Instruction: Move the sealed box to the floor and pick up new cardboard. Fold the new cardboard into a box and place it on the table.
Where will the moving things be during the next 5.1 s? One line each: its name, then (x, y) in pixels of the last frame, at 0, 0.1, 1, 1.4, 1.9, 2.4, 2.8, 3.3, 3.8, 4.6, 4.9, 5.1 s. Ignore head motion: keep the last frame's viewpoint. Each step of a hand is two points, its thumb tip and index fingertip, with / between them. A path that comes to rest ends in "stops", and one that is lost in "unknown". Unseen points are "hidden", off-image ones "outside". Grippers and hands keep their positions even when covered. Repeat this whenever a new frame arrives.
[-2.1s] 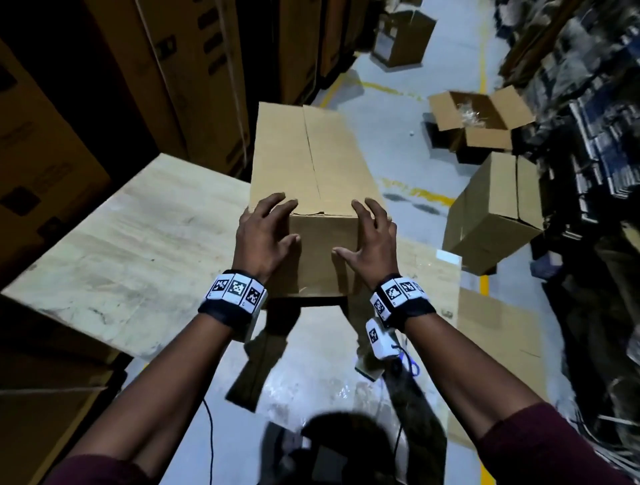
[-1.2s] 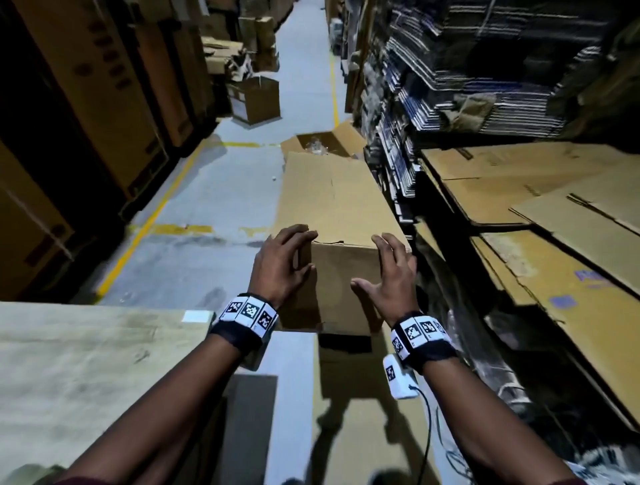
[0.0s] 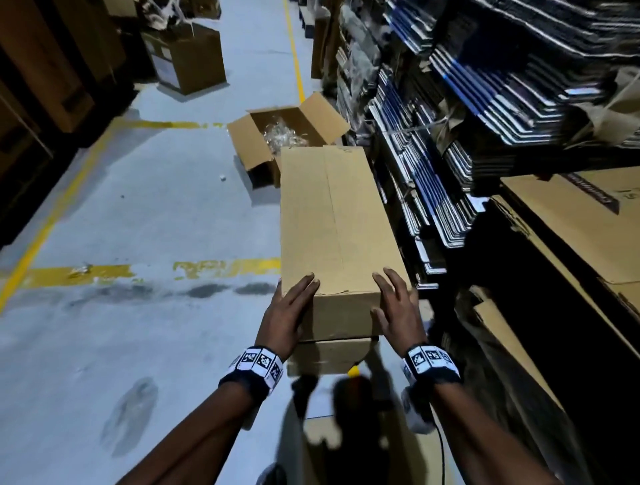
foldable cardboard carton: (372, 450) (372, 450) (372, 450) (372, 450) (372, 450) outside outside outside outside hidden hidden outside
left hand: (282, 333)/(317, 283) (285, 338)/(321, 288) outside outside outside outside outside outside unknown
right hand: (377, 313)/(374, 275) (380, 313)/(377, 276) outside outside outside outside outside outside unknown

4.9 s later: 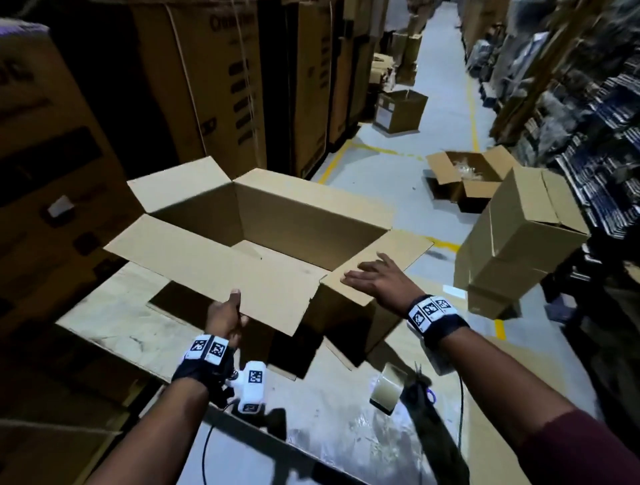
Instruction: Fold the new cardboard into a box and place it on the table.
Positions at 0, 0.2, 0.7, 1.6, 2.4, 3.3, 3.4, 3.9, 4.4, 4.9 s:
foldable cardboard carton: (272, 255) (268, 246) (269, 232) (223, 237) (216, 241) (201, 246) (219, 252) (244, 254) (253, 249) (246, 258)
left hand: (238, 293)/(242, 309) (249, 281)/(192, 269) (304, 264)/(305, 271) (252, 267)/(252, 276) (161, 235)/(110, 206) (153, 218)/(167, 223) (178, 227)/(195, 215) (233, 282)/(244, 254) (268, 287)/(269, 260) (264, 265)/(262, 249)
right hand: (376, 287)/(352, 289) (383, 284)/(346, 272) (383, 240)/(357, 234) (286, 272)/(305, 249) (184, 271)/(215, 240) (202, 249)/(209, 236) (210, 248)/(222, 227) (253, 267)/(268, 242) (365, 196)/(355, 205) (327, 257)/(333, 236)

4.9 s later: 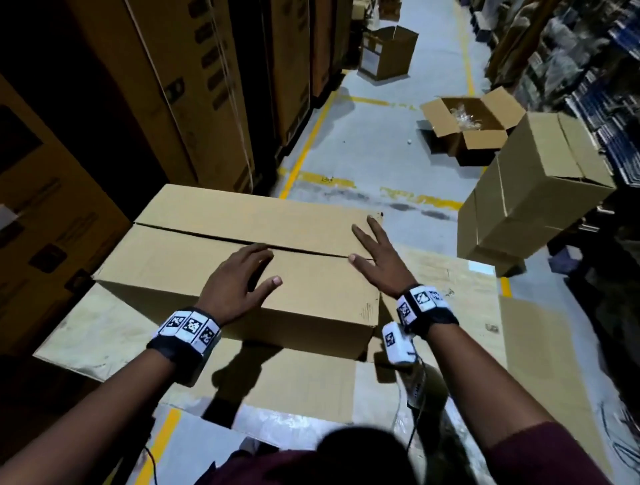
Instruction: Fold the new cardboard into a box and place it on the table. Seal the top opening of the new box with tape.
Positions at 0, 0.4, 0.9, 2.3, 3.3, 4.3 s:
foldable cardboard carton: (250, 262) (238, 263) (233, 265) (260, 272) stops
roll of packing tape: hidden hidden hidden (518, 375) (216, 230) (186, 229)
left hand: (279, 279)/(271, 256) (319, 252)/(315, 211) (332, 264)/(328, 241) (472, 350)/(471, 350) (117, 217)/(114, 222) (130, 234)/(136, 236)
right hand: (350, 256)/(354, 228) (340, 281)/(349, 250) (348, 278)/(361, 254) (527, 403)/(541, 382) (198, 217)/(216, 225) (183, 218)/(192, 226)

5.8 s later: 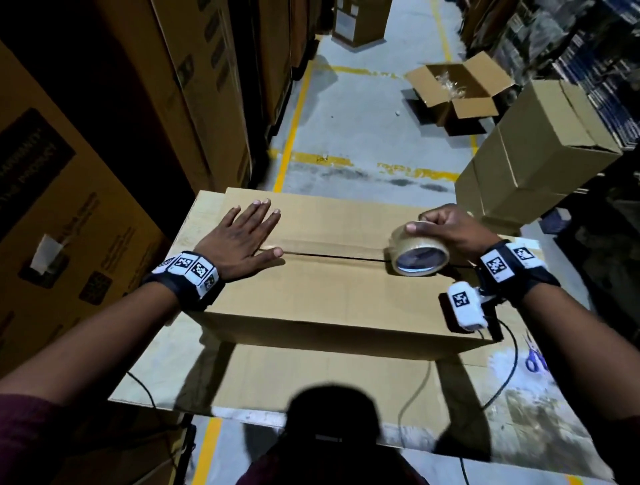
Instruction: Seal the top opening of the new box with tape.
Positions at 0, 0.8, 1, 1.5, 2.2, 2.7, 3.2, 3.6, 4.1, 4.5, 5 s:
foldable cardboard carton: (335, 275) (346, 275) (345, 273) (347, 273) (349, 281) (350, 290) (340, 293) (350, 299) (367, 300) (367, 300) (375, 289)
roll of packing tape: (419, 250) (527, 269) (526, 271) (511, 277) hidden hidden (511, 294) stops
left hand: (280, 250)/(277, 211) (284, 256)/(279, 213) (284, 256)/(279, 213) (283, 256)/(278, 213) (293, 267)/(291, 222) (311, 312)/(293, 259) (361, 305)/(343, 268) (372, 306)/(345, 267) (444, 306)/(415, 275) (451, 315)/(410, 283) (451, 304)/(414, 272)
right hand: (404, 225)/(430, 241) (480, 248)/(524, 257) (479, 235)/(521, 252) (483, 233)/(511, 259) (462, 247)/(479, 241) (442, 260)/(461, 226) (361, 310)/(363, 268) (441, 317)/(437, 275) (498, 283)/(493, 257) (432, 243)/(441, 230) (433, 275)/(446, 221)

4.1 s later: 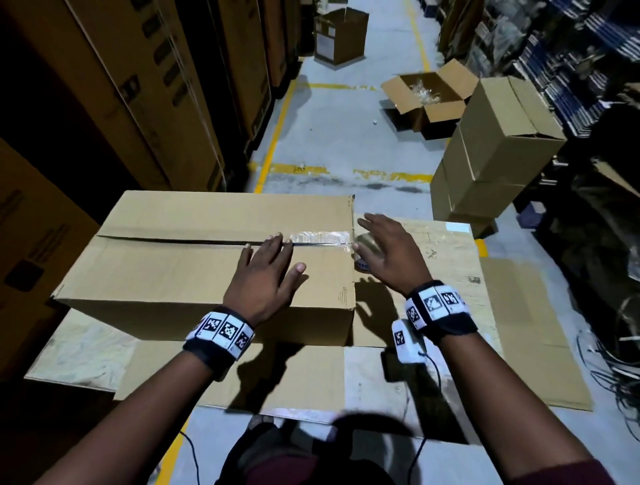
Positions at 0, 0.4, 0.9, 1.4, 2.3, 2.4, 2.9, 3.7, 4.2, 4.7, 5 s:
foldable cardboard carton: (215, 260) (219, 263) (227, 255) (229, 251) (228, 250) (223, 249) (247, 255) stops
roll of packing tape: (366, 252) (366, 252) (374, 253) (382, 254) (377, 264) (377, 265) (384, 268) (411, 250) (413, 250) (418, 245) (419, 245)
blue-handled scissors: (449, 332) (449, 332) (449, 332) (449, 332) (449, 332) (449, 332) (449, 321) (406, 299) (380, 267) (379, 266) (381, 260)
left hand: (300, 267)/(290, 246) (304, 275)/(285, 252) (307, 266)/(292, 243) (339, 259)/(326, 234) (360, 246)/(353, 197) (359, 245)/(352, 197) (365, 253)/(375, 249) (396, 249)/(401, 245) (393, 243)/(403, 243) (399, 242)/(410, 242) (399, 242)/(410, 242)
right hand: (355, 245)/(359, 224) (305, 216)/(326, 207) (309, 245)/(331, 198) (391, 242)/(398, 229) (365, 254)/(372, 265) (364, 250)/(370, 262) (449, 337)/(458, 334) (406, 296)/(392, 295) (377, 265)/(369, 262) (371, 262)/(368, 262) (376, 258)/(369, 260)

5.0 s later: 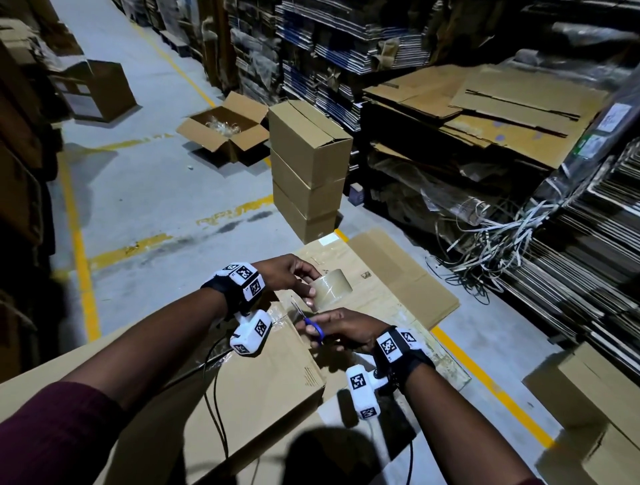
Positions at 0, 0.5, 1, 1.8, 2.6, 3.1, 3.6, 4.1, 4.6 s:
roll of packing tape: (331, 288) (327, 289) (325, 269) (285, 261) (295, 269) (311, 293) (312, 334) (305, 325) (288, 322)
blue-handled scissors: (309, 322) (321, 327) (348, 326) (357, 324) (357, 324) (357, 324) (357, 324) hidden hidden
left hand: (312, 294)/(320, 288) (314, 295)/(317, 286) (309, 282)/(314, 272) (276, 279)/(276, 266) (285, 288)/(288, 276) (291, 314)/(304, 288) (269, 312)/(287, 309) (283, 298)/(283, 296) (264, 261)/(262, 269)
right hand: (307, 326)/(296, 326) (319, 334)/(309, 337) (352, 334)/(360, 327) (280, 308)/(291, 319) (290, 315)/(284, 297) (340, 305)/(340, 258) (314, 377)/(326, 346) (298, 364)/(315, 339) (279, 303)/(288, 312)

